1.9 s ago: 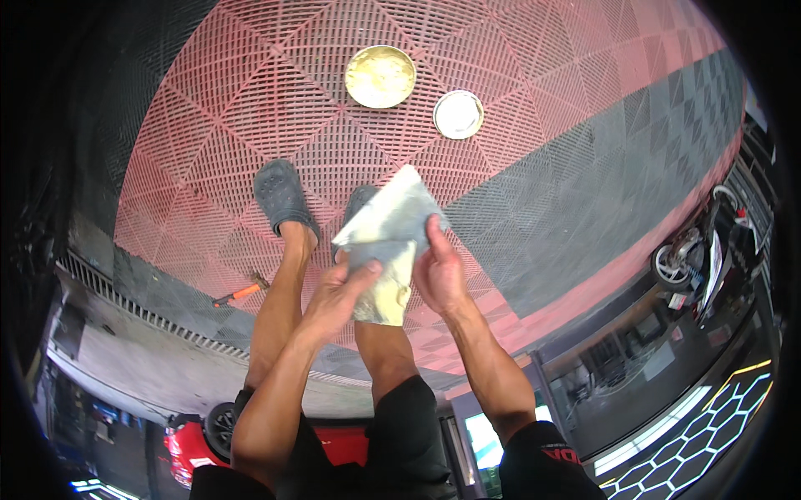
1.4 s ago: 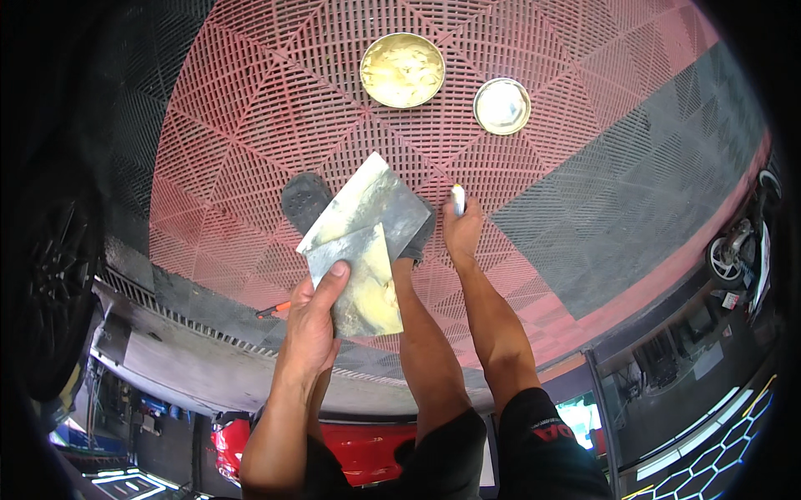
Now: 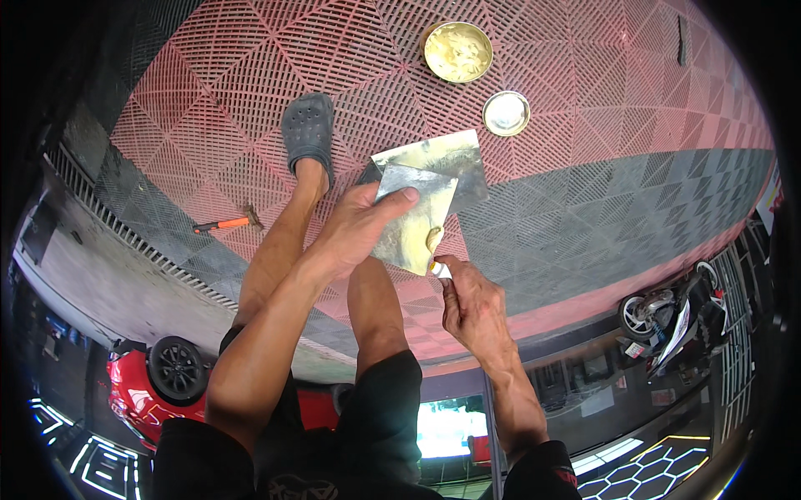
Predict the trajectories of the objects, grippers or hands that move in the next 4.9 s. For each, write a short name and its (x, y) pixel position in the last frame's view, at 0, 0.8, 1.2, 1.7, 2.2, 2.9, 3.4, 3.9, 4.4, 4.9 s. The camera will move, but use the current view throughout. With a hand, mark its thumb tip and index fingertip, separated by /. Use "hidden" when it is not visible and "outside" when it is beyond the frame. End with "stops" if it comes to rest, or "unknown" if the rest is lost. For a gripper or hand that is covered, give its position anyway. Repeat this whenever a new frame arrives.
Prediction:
small metal putty spreader: (414, 219) (418, 225) (419, 223) (417, 219) (423, 223) (420, 219) (384, 194) (392, 222) outside outside
large metal putty spreader: (441, 164) (444, 172) (445, 172) (442, 162) (447, 169) (444, 164) (406, 132) (425, 141) outside outside
small white hardener tube: (442, 270) (440, 279) (441, 275) (445, 277) (444, 275) (442, 269) (449, 174) stops
left hand: (415, 191)/(424, 197) (423, 202)/(428, 205) (423, 201)/(429, 202) (420, 194)/(432, 200) (425, 201)/(428, 204) (425, 198)/(428, 204) (386, 166)/(392, 167) (375, 193)/(392, 174) outside/(422, 479) outside
right hand: (447, 279)/(440, 257) (447, 286)/(441, 268) (448, 282)/(443, 264) (451, 284)/(446, 269) (450, 283)/(445, 268) (451, 283)/(446, 262) (444, 182)/(457, 171) (465, 219)/(450, 231) outside outside

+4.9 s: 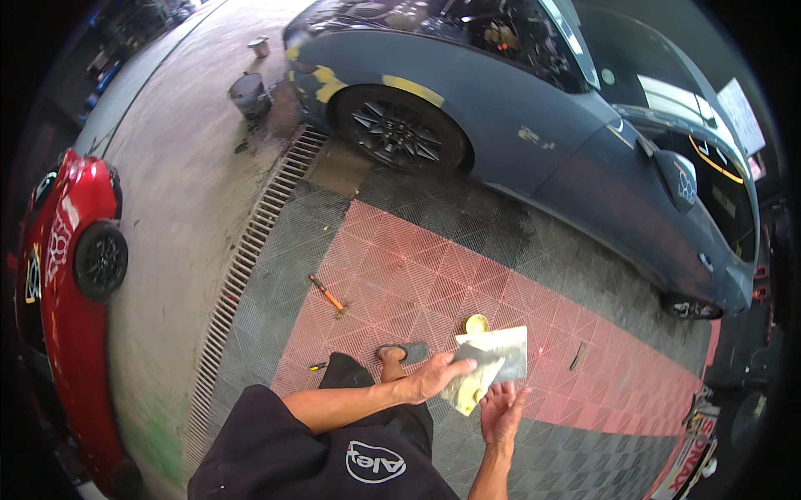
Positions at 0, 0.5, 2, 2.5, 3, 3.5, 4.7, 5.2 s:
small metal putty spreader: (471, 377) (351, 464) outside outside outside outside outside (166, 486)
large metal putty spreader: (498, 350) (391, 465) outside outside outside outside outside (152, 489)
left hand: (474, 363)/(482, 368) (342, 455)/(356, 433) outside outside outside outside/(177, 488) outside/(168, 499) (154, 481)/(151, 469)
right hand: (518, 387)/(500, 372) (398, 480)/(376, 470) outside outside outside outside outside outside/(151, 496)

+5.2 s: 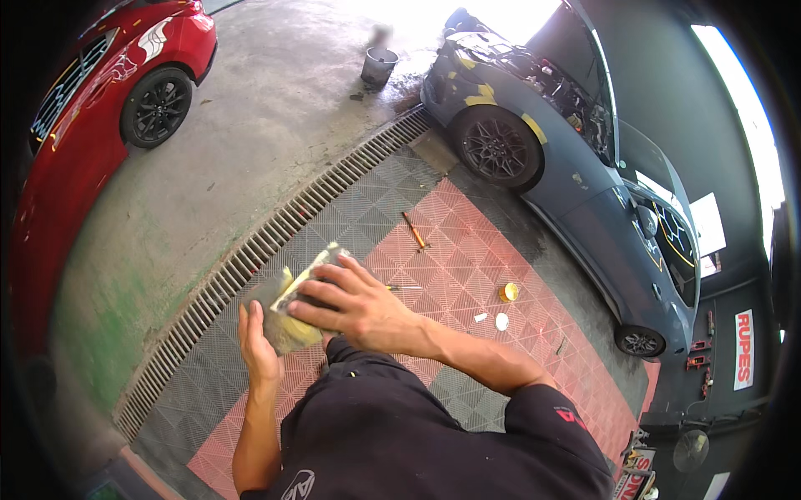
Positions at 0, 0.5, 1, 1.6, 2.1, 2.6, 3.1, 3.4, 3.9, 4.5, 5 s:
small metal putty spreader: (283, 319) (239, 195) (277, 154) (263, 81) (257, 69) (277, 40) (340, 33) (348, 18) (370, 18) (407, 29) (413, 31)
large metal putty spreader: (315, 289) (266, 212) (316, 131) (289, 77) (278, 66) (296, 36) (354, 26) (360, 14) (379, 17) (412, 31) (418, 33)
left hand: (261, 303)/(259, 284) (231, 206)/(233, 196) (264, 143)/(273, 139) (258, 75)/(264, 71) (254, 69)/(258, 63) (276, 35)/(281, 35) (338, 30)/(345, 32) (347, 15)/(351, 18) (369, 15)/(372, 18) (407, 25)/(406, 31) (413, 27)/(412, 32)
right hand: (327, 328)/(293, 307) (283, 253)/(248, 232) (320, 161)/(295, 132) (289, 99)/(274, 80) (279, 85)/(259, 72) (297, 50)/(288, 33) (370, 25)/(354, 35) (385, 37)/(382, 42) (412, 55)/(422, 57) (449, 75)/(460, 69) (441, 68)/(448, 69)

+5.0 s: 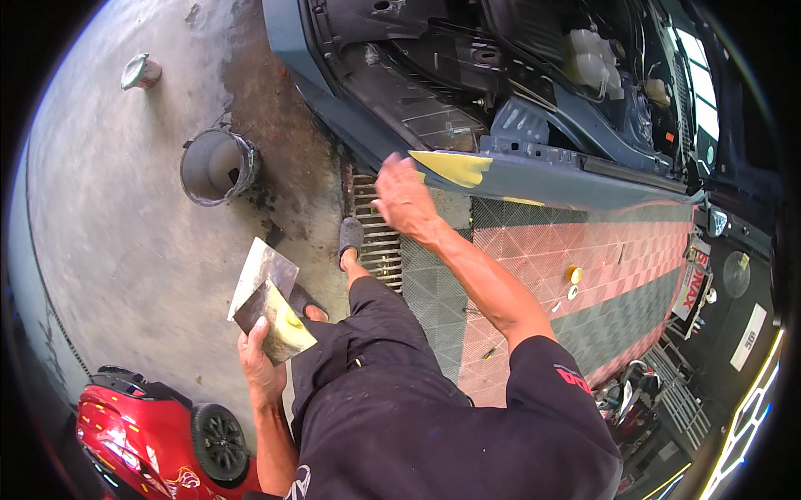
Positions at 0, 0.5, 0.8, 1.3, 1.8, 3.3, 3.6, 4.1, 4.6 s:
small metal putty spreader: (275, 322) (333, 313) (292, 289) (264, 288) (270, 317) (254, 365) (286, 355) (259, 377) (239, 314)
large metal putty spreader: (264, 275) (351, 248) (388, 293) (246, 393) (313, 369) (344, 428) (326, 395) (339, 391) (291, 361)
left hand: (259, 322)/(263, 306) (317, 307)/(331, 290) (276, 277)/(300, 250) (248, 289)/(264, 275) (259, 318)/(273, 285) (252, 361)/(266, 336) (275, 360)/(291, 329) (250, 376)/(269, 340) (230, 316)/(229, 276)
right hand: (373, 206)/(379, 178) (399, 246)/(383, 228) (382, 326)/(371, 309) (258, 414)/(219, 416) (301, 395)/(273, 372) (310, 428)/(285, 432) (310, 419)/(282, 406) (332, 406)/(308, 409) (310, 391)/(265, 373)

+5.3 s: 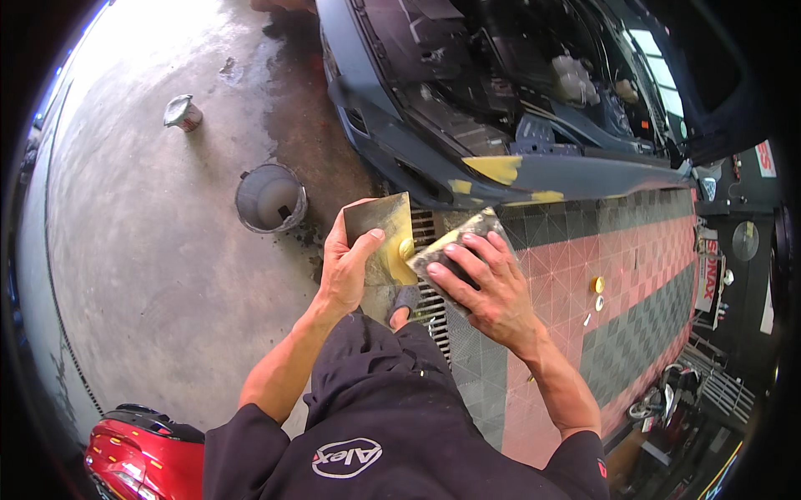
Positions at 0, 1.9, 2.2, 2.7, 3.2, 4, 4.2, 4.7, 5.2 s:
small metal putty spreader: (380, 239) (368, 340) (371, 336) (373, 337) (375, 338) (409, 230) (399, 228) (368, 292) (375, 298)
large metal putty spreader: (461, 256) (497, 181) (498, 177) (498, 177) (500, 177) (461, 235) (461, 236) (497, 176) (498, 177)
left hand: (379, 233)/(378, 204) (365, 335)/(366, 331) (366, 333)/(367, 328) (369, 334)/(370, 328) (372, 334)/(372, 328) (404, 227)/(402, 213) (389, 227)/(384, 212) (361, 288)/(357, 277) (369, 294)/(364, 283)
right hand: (456, 295)/(431, 271) (475, 193)/(479, 174) (476, 190)/(480, 170) (476, 191)/(479, 171) (477, 190)/(479, 170) (452, 265)/(444, 241) (456, 263)/(446, 238) (474, 190)/(478, 171) (476, 190)/(479, 171)

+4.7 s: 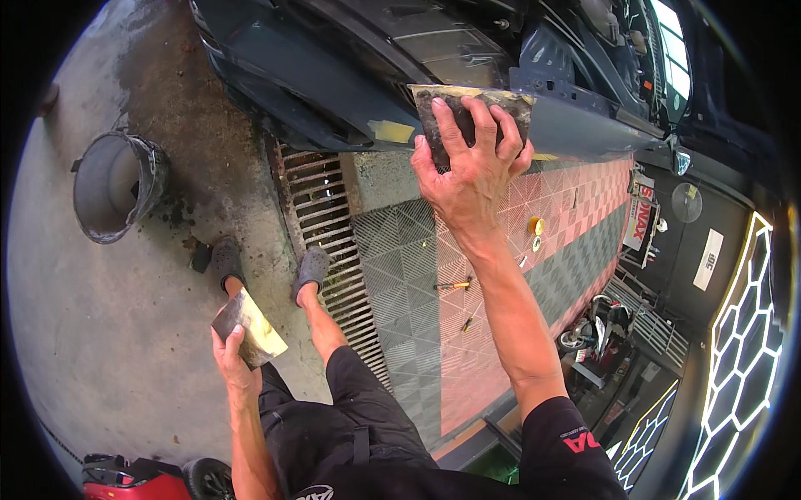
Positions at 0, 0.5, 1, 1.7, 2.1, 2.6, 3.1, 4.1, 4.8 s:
small metal putty spreader: (250, 327) (263, 331) (269, 334) (269, 335) (273, 336) (273, 339) (263, 343) (377, 386) (387, 343)
large metal putty spreader: (472, 124) (474, 125) (473, 125) (471, 126) (469, 127) (453, 165) (452, 129) (444, 351) (466, 418)
left hand: (238, 328)/(230, 303) (252, 330)/(243, 306) (258, 332)/(250, 311) (260, 334)/(248, 309) (265, 335)/(249, 305) (263, 339)/(254, 315) (252, 341)/(244, 319) (375, 374)/(376, 335) (383, 343)/(371, 299)
right hand: (421, 145)/(434, 109) (425, 145)/(437, 109) (423, 143)/(436, 107) (422, 147)/(434, 110) (418, 149)/(431, 111) (437, 202)/(443, 151) (459, 167)/(446, 121) (450, 348)/(445, 314) (456, 430)/(467, 457)

